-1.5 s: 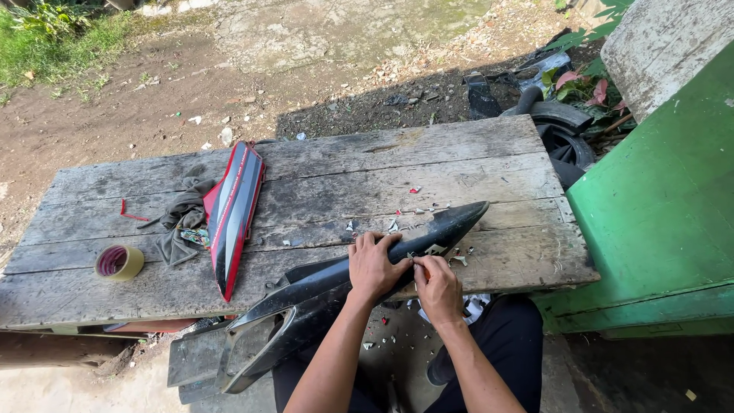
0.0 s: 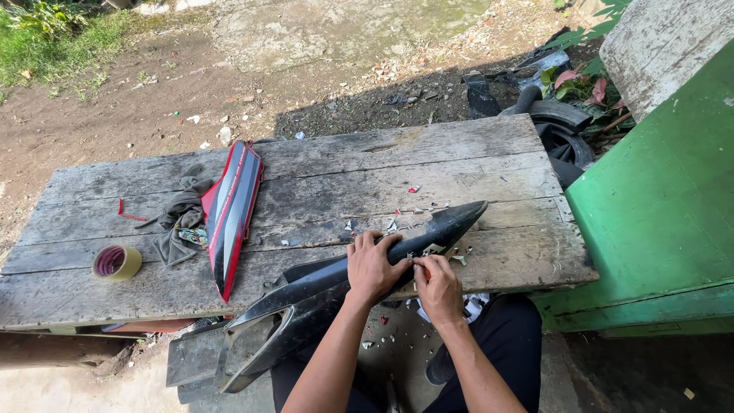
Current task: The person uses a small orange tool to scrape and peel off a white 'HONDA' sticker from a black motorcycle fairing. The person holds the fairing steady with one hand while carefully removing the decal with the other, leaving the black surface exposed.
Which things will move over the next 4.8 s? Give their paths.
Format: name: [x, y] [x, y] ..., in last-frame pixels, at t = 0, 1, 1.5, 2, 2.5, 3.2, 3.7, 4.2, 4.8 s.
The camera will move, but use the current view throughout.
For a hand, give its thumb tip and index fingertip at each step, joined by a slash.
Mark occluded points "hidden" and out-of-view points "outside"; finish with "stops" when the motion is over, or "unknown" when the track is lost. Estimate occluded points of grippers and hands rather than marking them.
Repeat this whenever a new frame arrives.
orange utility knife: [419, 266] [420, 264] [415, 264] [411, 263] [407, 262] [402, 269] [406, 273] [410, 272] [411, 270]
left hand: [409, 262]/[399, 238] [409, 260]/[396, 237] [402, 265]/[389, 236] [402, 264]/[389, 235] [404, 268]/[391, 236] [395, 274]/[393, 239] stops
right hand: [416, 267]/[413, 263] [419, 265]/[415, 261] [430, 258]/[429, 249] [421, 252]/[425, 240] [412, 268]/[406, 257] [404, 271]/[399, 265] [403, 274]/[399, 270] [411, 273]/[406, 269] [414, 272]/[408, 267]

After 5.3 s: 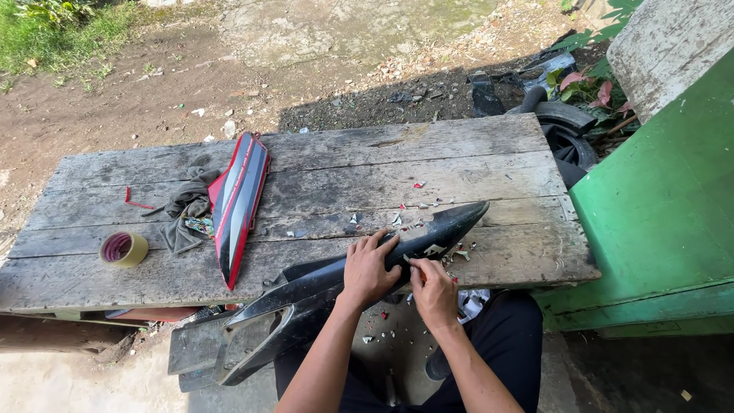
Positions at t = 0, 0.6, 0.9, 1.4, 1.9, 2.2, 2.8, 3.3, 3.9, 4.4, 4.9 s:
orange utility knife: [413, 264] [406, 266] [418, 258] [417, 257] [418, 260] [418, 262] [420, 265] [420, 264] [427, 256] [417, 258] [419, 261]
left hand: [398, 269]/[398, 237] [398, 269]/[399, 236] [400, 270]/[399, 237] [398, 274]/[398, 237] [396, 274]/[395, 236] [409, 261]/[401, 234] [409, 261]/[407, 234] [408, 260]/[405, 232] [407, 263]/[404, 232] [409, 260]/[404, 230] [411, 256]/[402, 231]
right hand: [414, 269]/[409, 263] [407, 270]/[403, 266] [421, 265]/[417, 259] [420, 264]/[416, 259] [428, 256]/[438, 236] [423, 265]/[421, 258] [419, 263]/[417, 259] [418, 267]/[416, 261] [428, 257]/[433, 250] [417, 263]/[416, 257] [420, 261]/[416, 256]

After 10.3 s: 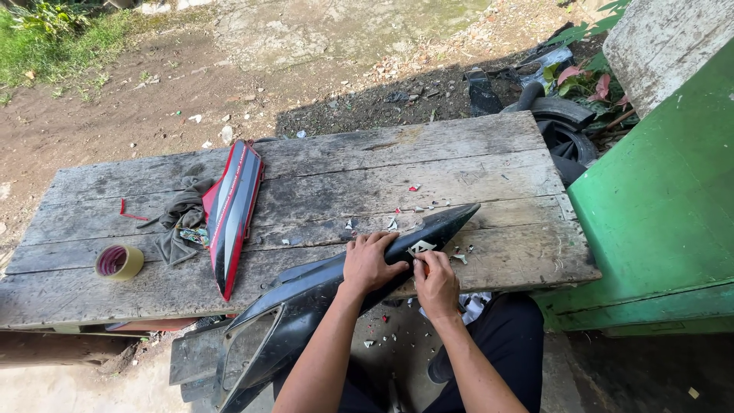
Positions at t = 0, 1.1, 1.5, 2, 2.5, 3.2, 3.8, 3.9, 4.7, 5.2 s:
orange utility knife: [417, 260] [410, 260] [412, 257] [412, 258] [409, 255] [406, 252] [408, 246] [409, 247] [430, 275] [438, 266]
right hand: [416, 263]/[415, 258] [413, 263]/[409, 261] [414, 264]/[412, 261] [413, 265]/[412, 261] [410, 254]/[412, 243] [408, 250]/[412, 247] [409, 250]/[411, 242] [408, 251]/[410, 247] [424, 240]/[423, 243] [443, 232]/[443, 234]

